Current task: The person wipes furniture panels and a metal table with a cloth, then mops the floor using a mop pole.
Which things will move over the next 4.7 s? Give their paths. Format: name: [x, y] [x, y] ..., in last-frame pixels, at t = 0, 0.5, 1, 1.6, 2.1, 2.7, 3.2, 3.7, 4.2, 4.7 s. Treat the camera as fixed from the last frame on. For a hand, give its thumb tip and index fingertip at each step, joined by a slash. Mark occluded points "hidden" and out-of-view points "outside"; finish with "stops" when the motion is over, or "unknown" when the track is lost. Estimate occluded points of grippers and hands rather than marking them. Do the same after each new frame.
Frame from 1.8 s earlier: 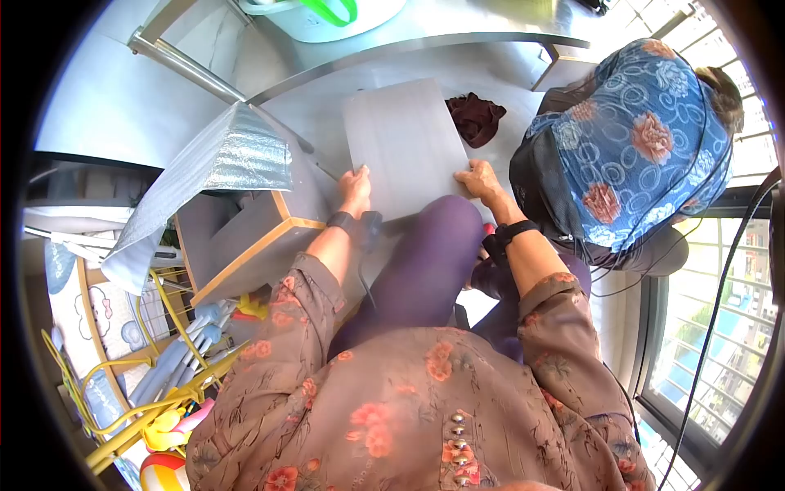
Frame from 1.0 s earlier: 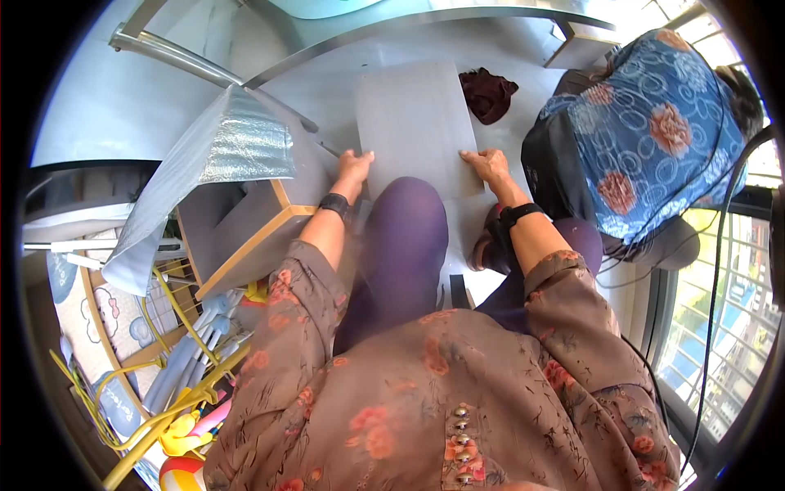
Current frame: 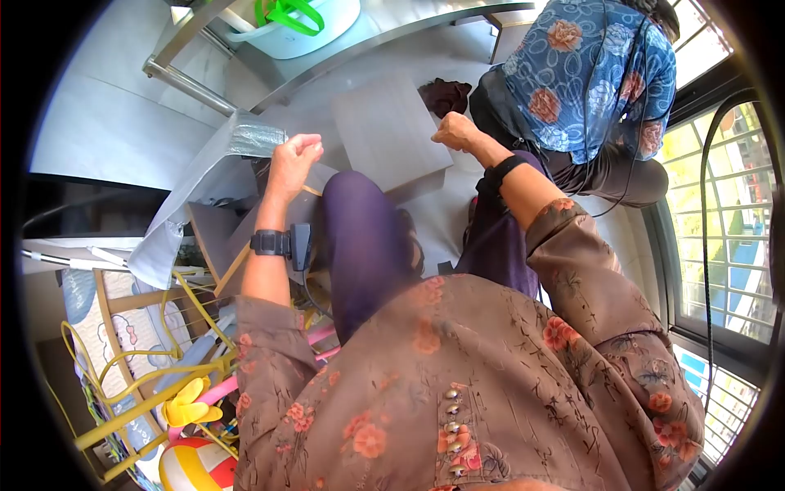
gray wooden panel stool: [390, 133] [385, 128] [388, 134] [361, 130] [353, 137] stops
dark maroon cloth: [445, 97] [445, 97] [445, 97] [445, 97] [441, 91] [379, 97] [331, 105] [343, 92] [429, 107] [431, 83]
left hand: [319, 142]/[319, 137] [353, 147]/[351, 140] [364, 152]/[361, 147] [369, 127]/[365, 123] [371, 127]/[364, 116] [362, 138]/[356, 127] [353, 164]/[347, 157] [351, 165]/[345, 159] [368, 180]/[365, 174] [402, 187]/[396, 185]
right hand: [437, 132]/[446, 136] [422, 138]/[436, 140] [423, 119]/[430, 134] [391, 95]/[400, 109] [430, 95]/[443, 81] [354, 91]/[352, 85] [332, 109]/[318, 102] [343, 101]/[331, 93] [420, 119]/[410, 109] [423, 77]/[415, 71]

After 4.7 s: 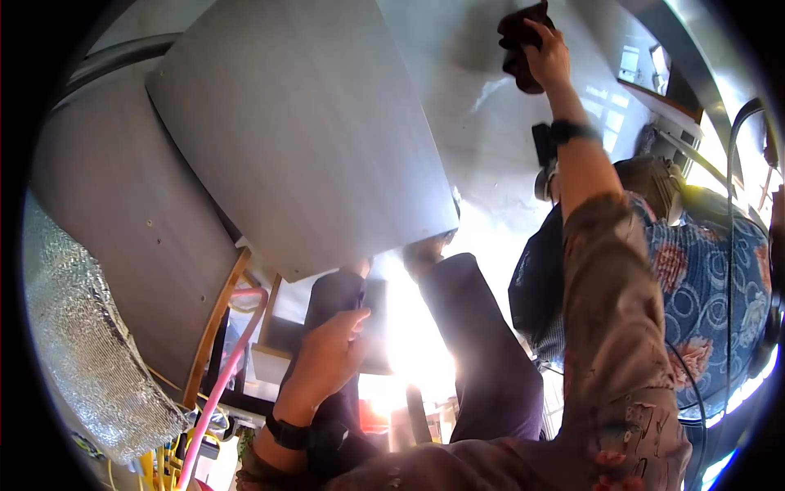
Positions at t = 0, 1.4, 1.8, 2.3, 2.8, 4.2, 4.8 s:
dark maroon cloth: [525, 47] outside [436, 19] [493, 153] [450, 400] outside outside
left hand: [370, 339]/[362, 312] [361, 344]/[353, 311] [367, 354]/[358, 318] [376, 331]/[369, 312] [410, 400]/[418, 382] outside outside/[310, 467]
right hand: [527, 41]/[525, 20] outside [448, 126]/[453, 112] [511, 149]/[506, 140] [478, 463]/[480, 442] outside outside

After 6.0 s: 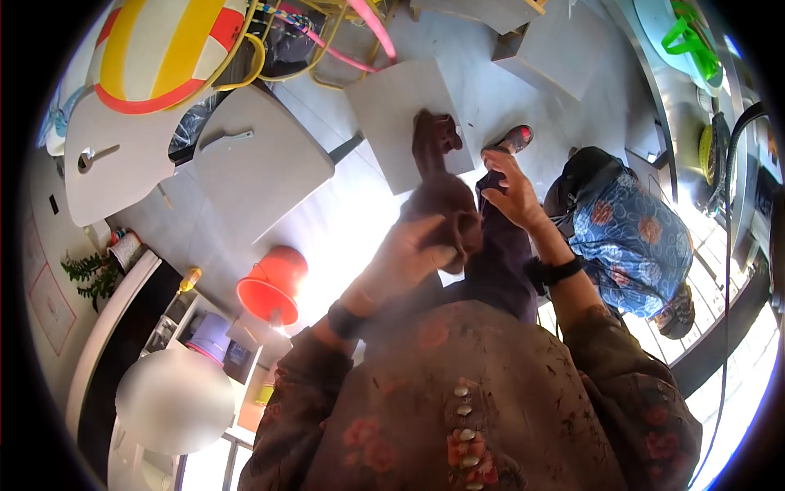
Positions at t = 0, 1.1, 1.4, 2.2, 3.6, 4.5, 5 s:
dark maroon cloth: [442, 203] [457, 198] [440, 135] [411, 120] [336, 172] [251, 144] [266, 169]
left hand: [457, 245]/[461, 227] [439, 195]/[446, 190] [405, 186]/[399, 177] [397, 186]/[389, 167] [323, 202]/[318, 195] [299, 206]/[283, 195] [298, 207]/[286, 197]
right hand: [484, 192]/[484, 155] [456, 202]/[461, 185] [429, 123]/[440, 109] [403, 126]/[412, 109] [336, 190]/[333, 174] [252, 153]/[251, 149] [249, 197]/[254, 192]

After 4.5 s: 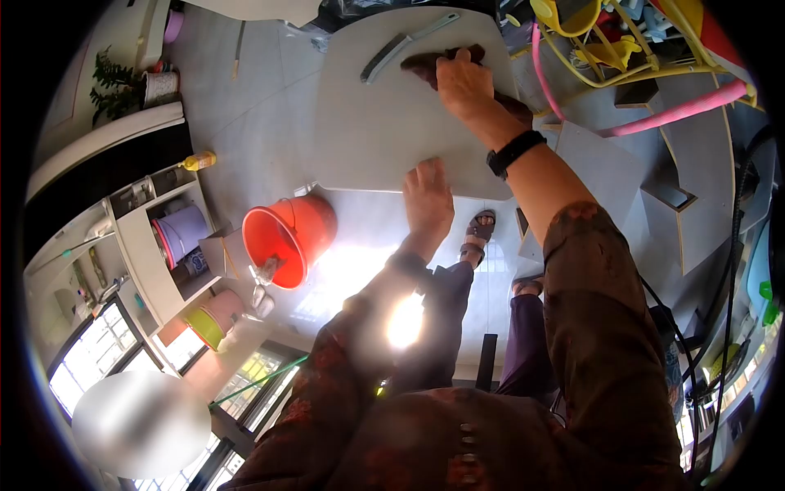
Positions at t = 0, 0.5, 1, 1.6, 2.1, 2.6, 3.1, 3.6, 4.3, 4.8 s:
dark maroon cloth: [454, 70] [437, 113] [457, 153] [409, 171] [452, 211] [585, 311] [625, 349] [637, 391] [661, 372] [689, 379]
left hand: [444, 189]/[438, 161] [444, 190]/[441, 166] [404, 203]/[399, 194] [357, 196]/[348, 184] [425, 212]/[437, 192] [573, 331]/[583, 315] [616, 357]/[615, 346] [636, 400]/[636, 384] [677, 371]/[668, 361] [683, 385]/[690, 376]
right hand: [445, 81]/[447, 75] [386, 125]/[395, 125] [431, 167]/[431, 153] [389, 186]/[387, 185] [517, 246]/[509, 233] [593, 350]/[630, 323] [616, 368]/[625, 361] [621, 411]/[633, 397] [651, 389]/[648, 374] [658, 397]/[650, 383]

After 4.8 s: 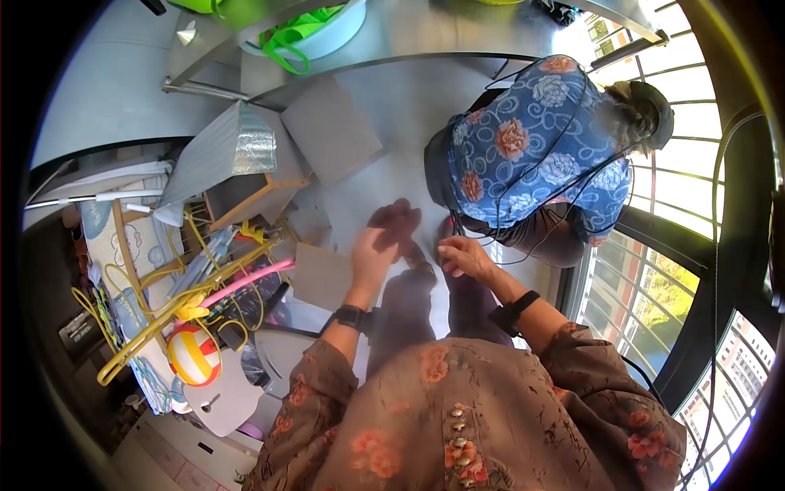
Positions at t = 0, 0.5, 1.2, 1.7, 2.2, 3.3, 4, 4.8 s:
dark maroon cloth: [395, 226] [416, 202] [326, 111] outside outside outside outside outside
left hand: [395, 243]/[386, 231] [429, 240]/[435, 221] [296, 127]/[302, 110] [266, 106]/[277, 100] [262, 148]/[270, 147] [242, 151]/[251, 153] [234, 133]/[240, 137] [250, 105]/[256, 110]
right hand: [441, 247]/[441, 245] [422, 198]/[406, 195] [341, 110]/[341, 108] outside outside outside outside outside

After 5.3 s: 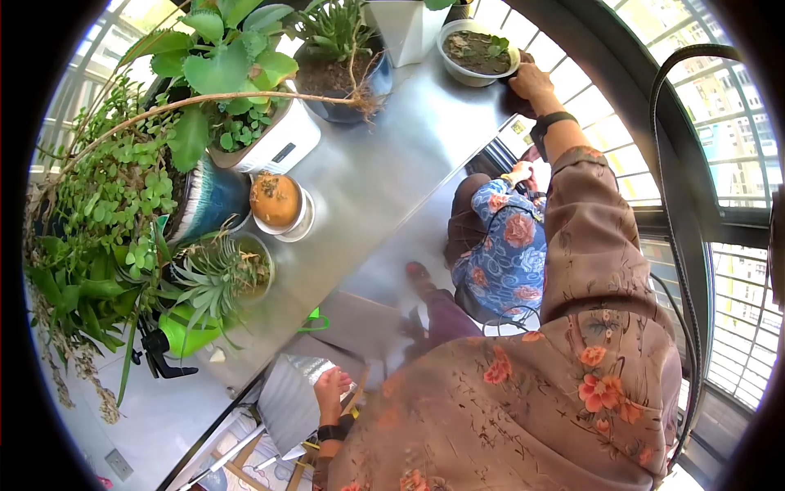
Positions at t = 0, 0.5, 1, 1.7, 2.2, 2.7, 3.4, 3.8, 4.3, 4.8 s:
dark maroon cloth: [520, 88] [481, 121] [337, 183] [275, 330] [253, 344] [264, 338] [256, 333] [256, 333] [258, 340] [223, 376]
small white bottle: [216, 355] [216, 355] [216, 355] [216, 355] [216, 355] [216, 355] [202, 362] [203, 353] [206, 340] [206, 340]
right hand: [514, 81]/[517, 70] [470, 129]/[474, 111] [329, 193]/[325, 176] [285, 343]/[274, 332] [270, 352]/[250, 343] [280, 344]/[256, 336] [280, 343]/[257, 334] [281, 343]/[255, 334] [278, 348]/[255, 341] [234, 382]/[227, 375]

